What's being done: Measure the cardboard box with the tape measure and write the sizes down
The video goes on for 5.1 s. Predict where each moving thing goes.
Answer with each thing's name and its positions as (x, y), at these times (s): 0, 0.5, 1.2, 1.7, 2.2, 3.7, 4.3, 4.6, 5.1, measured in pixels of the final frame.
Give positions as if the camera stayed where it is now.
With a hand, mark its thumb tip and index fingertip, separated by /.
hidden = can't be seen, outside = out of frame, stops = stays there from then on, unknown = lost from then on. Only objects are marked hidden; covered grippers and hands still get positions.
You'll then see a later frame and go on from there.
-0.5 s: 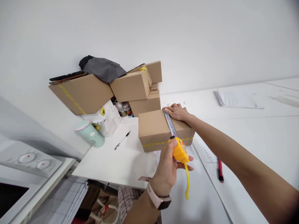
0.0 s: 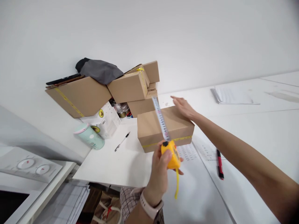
closed cardboard box with yellow tape stripe: (165, 128) (165, 129) (162, 117) (165, 127) stops
yellow tape measure: (171, 155) (138, 146) (138, 125) (172, 154) (176, 157) (186, 223) (189, 210) (160, 159) (154, 120)
red and black pen: (220, 164) (220, 164) (220, 164) (220, 164) (220, 164) (220, 164) (220, 164) (219, 162) (225, 158)
left hand: (173, 145)/(173, 144) (138, 143)/(136, 136) (142, 120)/(139, 118) (174, 148)/(170, 142) (179, 152)/(172, 144) outside/(190, 207) outside/(175, 174) (170, 168)/(157, 143) (164, 129)/(163, 119)
right hand: (171, 102)/(169, 101) (190, 120)/(186, 113) (176, 100)/(178, 101) (175, 99)/(166, 95) (173, 100)/(163, 99) (221, 146)/(218, 143) (207, 182)/(212, 163) (215, 157)/(220, 154) (224, 157)/(220, 151)

